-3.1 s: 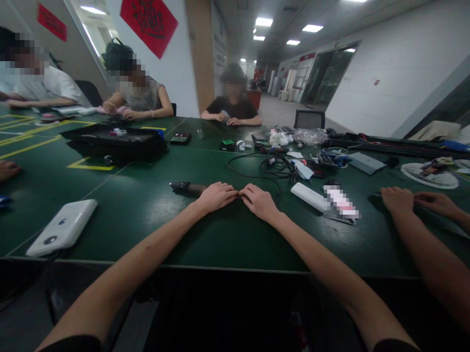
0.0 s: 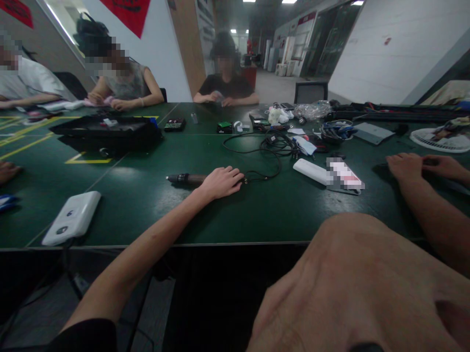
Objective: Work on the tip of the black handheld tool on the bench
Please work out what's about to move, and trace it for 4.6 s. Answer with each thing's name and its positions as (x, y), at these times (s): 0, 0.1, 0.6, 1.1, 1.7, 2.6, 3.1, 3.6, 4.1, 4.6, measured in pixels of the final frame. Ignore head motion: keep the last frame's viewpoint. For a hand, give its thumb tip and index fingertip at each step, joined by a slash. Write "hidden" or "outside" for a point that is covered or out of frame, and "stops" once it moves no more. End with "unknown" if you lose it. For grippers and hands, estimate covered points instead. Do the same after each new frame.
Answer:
black electric screwdriver: (203, 180) (203, 180) (201, 180) (203, 180) (210, 182) (211, 182) (212, 181) (214, 173) stops
black power cable with plug: (263, 162) (262, 161) (261, 160) (262, 159) (265, 160) (267, 157) (269, 156) (269, 145) (262, 130) (262, 124)
left hand: (243, 185)/(244, 179) (240, 187)/(245, 179) (233, 188)/(240, 179) (238, 187)/(241, 181) (246, 186)/(248, 182) (249, 187)/(251, 183) (248, 186)/(252, 181) (248, 176)/(252, 169) (248, 175)/(256, 167) (248, 174)/(257, 166)
right hand: (382, 150)/(363, 150) (340, 220)/(306, 196) (260, 184)/(254, 178) (249, 181)/(246, 181) (253, 185)/(252, 184) (256, 183)/(253, 182) (256, 184)/(254, 182) (255, 176)/(253, 174) (255, 173)/(254, 173) (255, 172)/(251, 170)

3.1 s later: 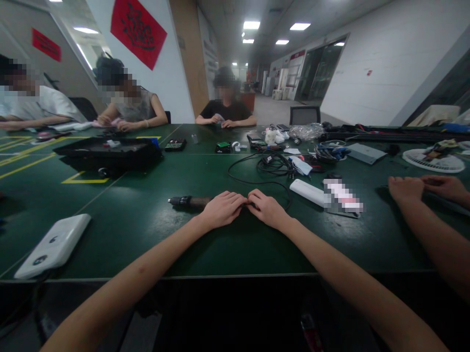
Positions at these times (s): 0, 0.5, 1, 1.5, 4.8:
black electric screwdriver: (205, 203) (208, 195) (208, 193) (209, 191) (209, 189)
black power cable with plug: (260, 183) (261, 177) (258, 173) stops
left hand: (242, 209)/(247, 203) (243, 198)/(247, 190) (242, 197)/(251, 188) (242, 195)/(251, 187) unknown
right hand: (250, 206)/(248, 204) (249, 198)/(248, 196) (249, 194)/(249, 194) (250, 193)/(246, 191) (252, 193)/(242, 188)

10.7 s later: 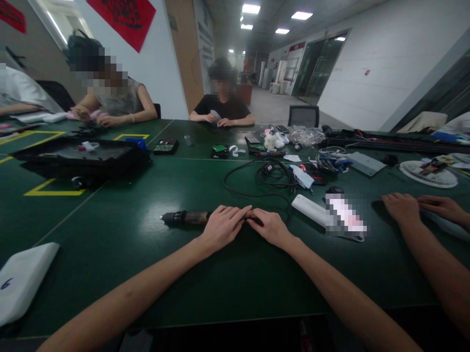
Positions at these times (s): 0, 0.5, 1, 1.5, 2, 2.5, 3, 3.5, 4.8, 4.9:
black electric screwdriver: (202, 218) (202, 218) (202, 217) (175, 207) (144, 205) (159, 203) (197, 210) (194, 207) (202, 214) (202, 213)
black power cable with plug: (258, 196) (258, 195) (259, 195) (245, 190) (221, 188) (233, 191) (249, 185) (252, 188) (257, 194) (257, 193)
left hand: (243, 221)/(251, 206) (242, 221)/(251, 208) (243, 221)/(245, 216) (217, 200)/(217, 197) (186, 186)/(186, 184) (204, 196)/(204, 193) (234, 224)/(238, 220) (215, 221)/(219, 205) (238, 223)/(242, 217) (239, 222)/(243, 217)
right hand: (250, 221)/(247, 217) (250, 221)/(247, 217) (248, 220)/(245, 217) (261, 211)/(254, 208) (260, 212)/(254, 212) (259, 213)/(252, 213) (252, 222)/(245, 219) (249, 225)/(246, 223) (249, 220)/(246, 219) (249, 221)/(245, 219)

